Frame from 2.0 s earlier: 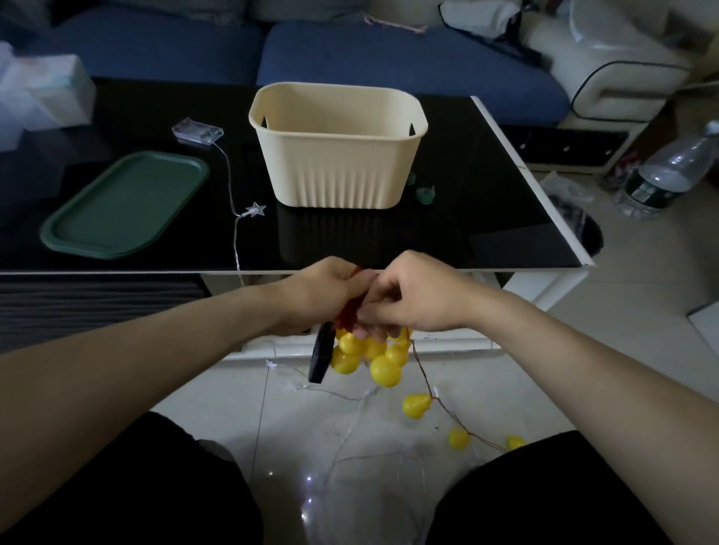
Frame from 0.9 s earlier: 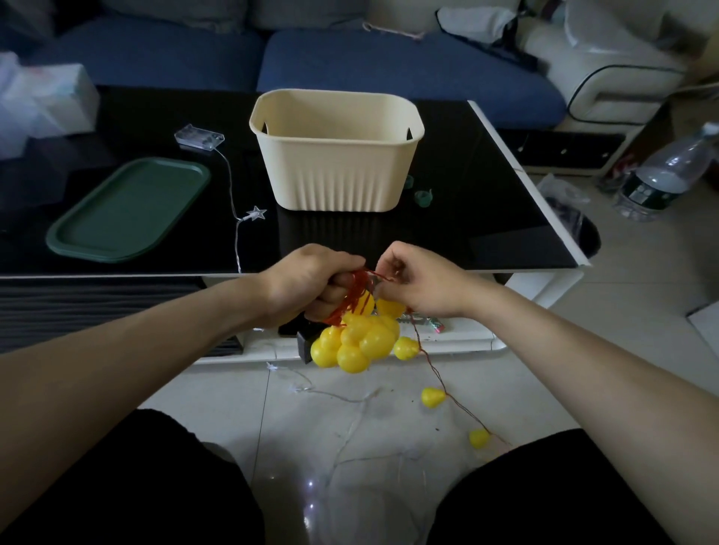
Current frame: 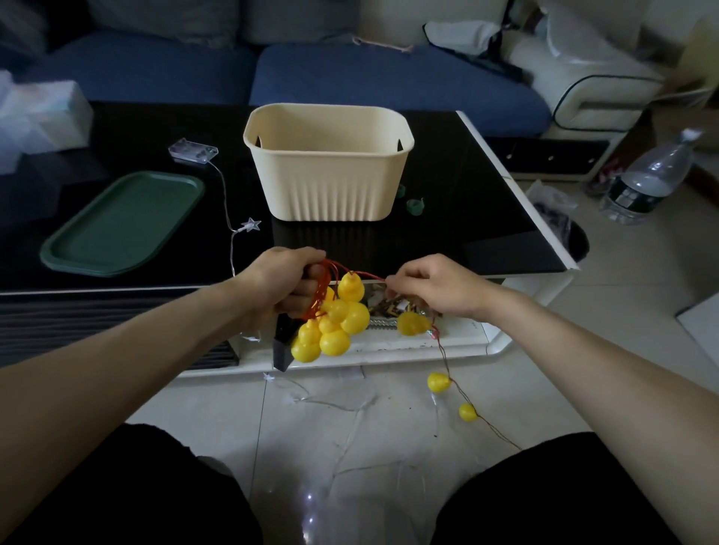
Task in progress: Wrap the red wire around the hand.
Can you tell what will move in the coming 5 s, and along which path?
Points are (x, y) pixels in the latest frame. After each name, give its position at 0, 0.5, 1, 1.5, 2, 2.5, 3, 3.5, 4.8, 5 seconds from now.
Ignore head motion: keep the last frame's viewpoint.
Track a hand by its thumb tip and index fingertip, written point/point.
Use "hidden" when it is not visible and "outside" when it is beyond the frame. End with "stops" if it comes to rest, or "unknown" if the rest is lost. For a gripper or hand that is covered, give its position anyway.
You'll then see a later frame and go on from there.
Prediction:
red-wired string lights with yellow gourd bulbs: (335, 317) (341, 326) (340, 316) (369, 364) (343, 371) (363, 362) (362, 352) (358, 356) (347, 337) (347, 331)
left hand: (323, 253)/(310, 273) (338, 257)/(337, 281) (325, 240)/(339, 254) (371, 289)/(372, 312) (387, 310)/(353, 335) (368, 284)/(351, 313) (360, 287)/(366, 318) (362, 285)/(346, 302) (346, 274)/(355, 287) (346, 277)/(360, 276)
right hand: (384, 279)/(385, 297) (355, 303)/(357, 323) (349, 311)/(372, 328) (344, 324)/(358, 343) (379, 329)/(383, 315) (366, 309)/(369, 306) (367, 309)/(370, 299) (376, 312)/(397, 319) (365, 315)/(357, 315) (359, 312)/(365, 318)

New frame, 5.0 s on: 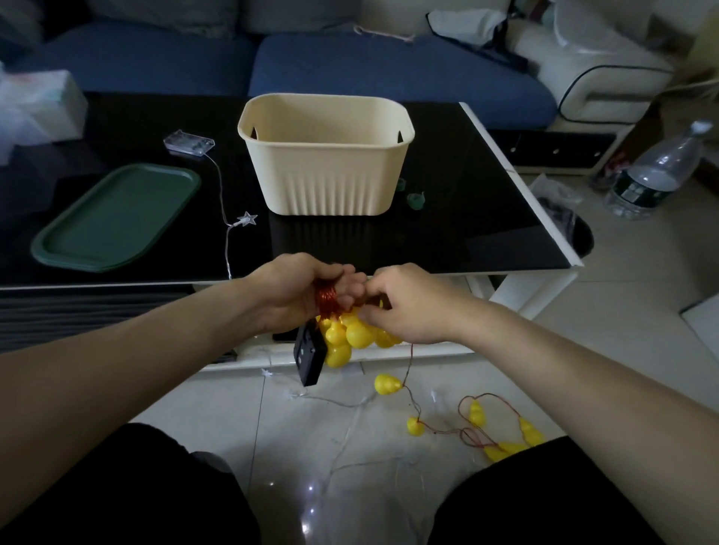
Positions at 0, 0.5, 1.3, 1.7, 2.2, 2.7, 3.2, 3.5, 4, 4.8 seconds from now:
red-wired string lights with yellow gourd bulbs: (344, 329) (340, 340) (340, 303) (334, 310) (353, 346) (342, 358) (357, 367) (355, 358) (347, 362) (336, 341)
left hand: (343, 273)/(358, 272) (344, 273)/(334, 293) (310, 245)/(322, 253) (325, 242)/(340, 253) (360, 265)/(365, 295) (370, 297)/(356, 320) (366, 288)/(352, 321) (362, 276)/(351, 309) (361, 287)/(340, 311) (327, 264)/(314, 284)
right hand: (356, 310)/(362, 315) (360, 273)/(358, 288) (371, 318)/(381, 337) (354, 318)/(361, 332) (347, 324)/(359, 335) (370, 345)/(371, 319) (356, 306)/(364, 306) (361, 323)/(360, 295) (358, 317)/(368, 307) (393, 291)/(428, 314)

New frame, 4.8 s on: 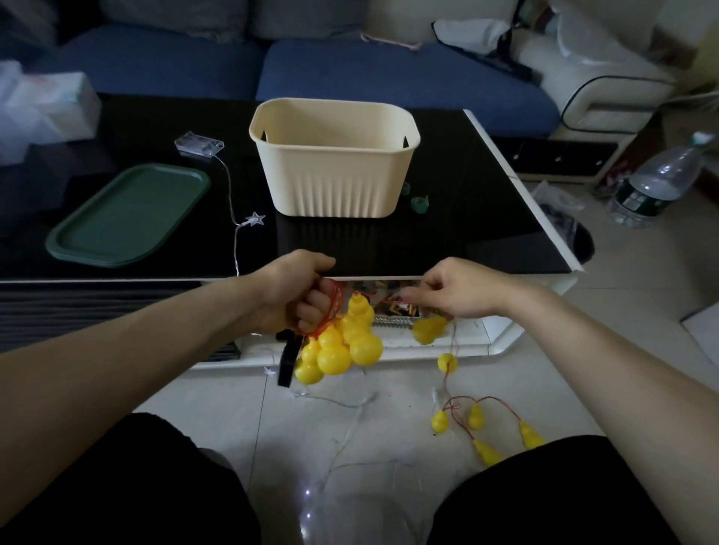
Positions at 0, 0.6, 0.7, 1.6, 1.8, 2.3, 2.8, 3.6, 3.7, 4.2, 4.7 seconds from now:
red-wired string lights with yellow gourd bulbs: (340, 338) (345, 313) (347, 313) (354, 354) (337, 347) (361, 359) (365, 352) (352, 342) (348, 337) (354, 331) (350, 315)
left hand: (334, 264)/(321, 282) (341, 249)/(353, 256) (344, 250)/(357, 255) (374, 297)/(367, 322) (359, 294)/(354, 316) (368, 289)/(358, 318) (371, 276)/(355, 315) (354, 275)/(340, 291) (351, 274)/(337, 289) (342, 265)/(342, 282) (336, 244)/(348, 256)
right hand: (397, 291)/(431, 314) (370, 310)/(396, 321) (369, 303)/(392, 321) (376, 318)/(390, 318) (387, 315)/(390, 313) (366, 284)/(373, 296) (356, 319)/(376, 311) (387, 278)/(415, 299) (400, 265)/(431, 289) (373, 310)/(387, 318) (362, 315)/(369, 329)

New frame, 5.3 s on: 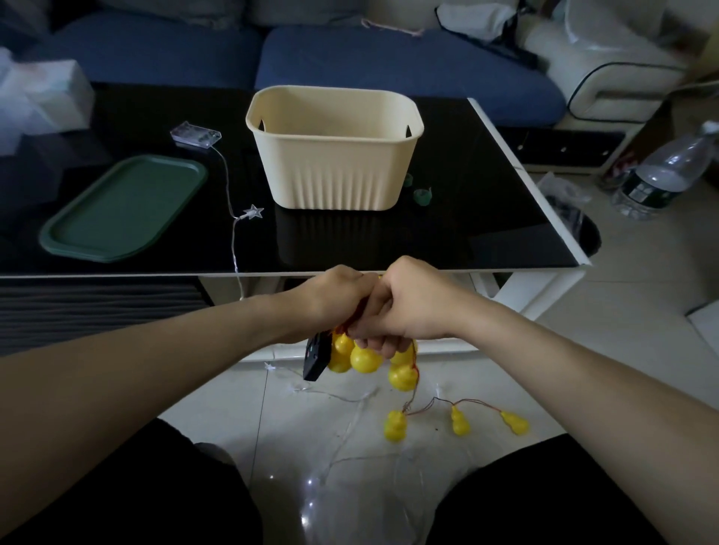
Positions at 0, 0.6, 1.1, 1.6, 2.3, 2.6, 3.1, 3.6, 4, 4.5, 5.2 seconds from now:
red-wired string lights with yellow gourd bulbs: (362, 354) (342, 355) (357, 352) (339, 324) (334, 317) (335, 306) (361, 358) (346, 362) (368, 349) (321, 368) (310, 357)
left hand: (375, 279)/(377, 315) (366, 282)/(347, 315) (366, 279)/(356, 310) (333, 256)/(315, 271) (334, 251)/(323, 267) (336, 226)/(342, 246) (368, 286)/(374, 315) (381, 292)/(360, 324) (368, 277)/(344, 302) (366, 312)/(351, 331) (328, 286)/(308, 299)
right hand: (349, 329)/(363, 340) (385, 307)/(391, 315) (366, 288)/(379, 301) (419, 274)/(450, 310) (352, 311)/(370, 317) (347, 323)/(358, 325) (352, 314)/(352, 320) (366, 323)/(384, 313) (367, 288)/(383, 296) (374, 316)/(382, 327) (402, 292)/(419, 304)

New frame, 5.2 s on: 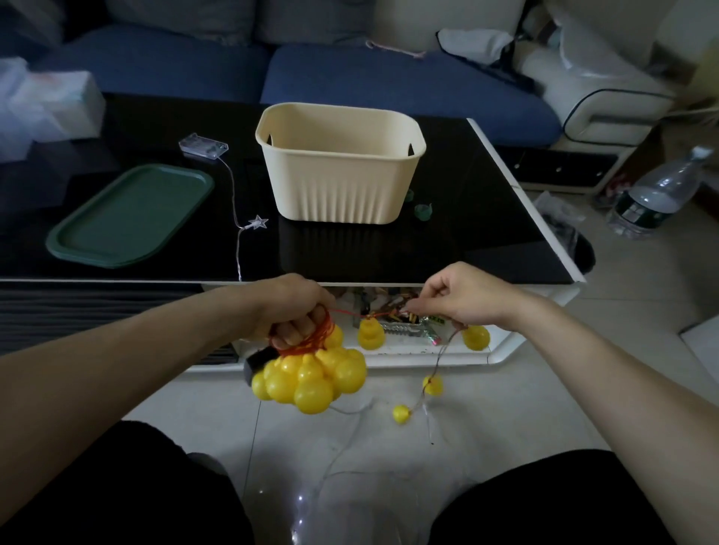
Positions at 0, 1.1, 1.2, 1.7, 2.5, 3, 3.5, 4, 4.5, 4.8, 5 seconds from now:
red-wired string lights with yellow gourd bulbs: (311, 366) (336, 328) (336, 322) (362, 353) (359, 352) (341, 378) (347, 351) (344, 335) (342, 312) (346, 334) (354, 359)
left hand: (330, 297)/(311, 308) (330, 254)/(343, 269) (326, 245)/(343, 261) (369, 276)/(374, 308) (374, 282)/(361, 321) (376, 296)/(346, 323) (358, 307)/(341, 345) (340, 256)/(342, 279) (326, 234)/(346, 256) (371, 271)/(374, 286) (371, 271)/(380, 313)
right hand: (402, 304)/(419, 316) (345, 336)/(357, 340) (345, 328)/(358, 335) (353, 307)/(361, 301) (360, 311)/(381, 325) (383, 309)/(398, 323) (405, 281)/(429, 297) (372, 319)/(373, 325) (382, 308)/(378, 320) (360, 314)/(356, 321) (360, 332)/(365, 327)

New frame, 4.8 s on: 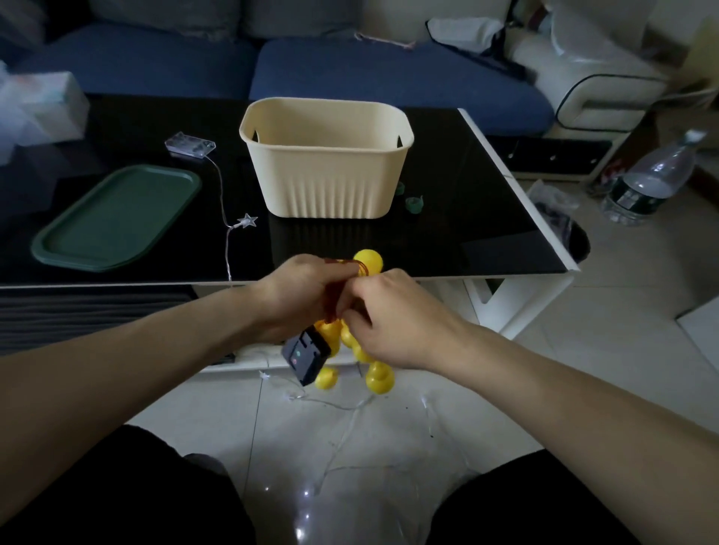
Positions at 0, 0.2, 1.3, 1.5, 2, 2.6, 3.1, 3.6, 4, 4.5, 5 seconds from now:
red-wired string lights with yellow gourd bulbs: (337, 331) (345, 356) (352, 344) (350, 329) (352, 329) (337, 360) (334, 356) (323, 342) (326, 329) (322, 308) (353, 361)
left hand: (361, 266)/(365, 282) (360, 267)/(371, 309) (364, 284)/(368, 303) (356, 269)/(365, 289) (352, 262)/(359, 279) (346, 275)/(338, 315) (336, 282)/(321, 307) (337, 269)/(323, 297) (310, 258)/(310, 281) (315, 230)/(331, 251) (363, 277)/(366, 319)
right hand: (350, 310)/(346, 317) (350, 329)/(355, 323) (365, 316)/(371, 306) (360, 316)/(370, 317) (353, 303)/(358, 274) (359, 305)/(349, 262) (339, 317)/(333, 287) (389, 284)/(401, 312) (385, 267)/(395, 281) (337, 307)/(347, 317) (341, 326)/(356, 317)

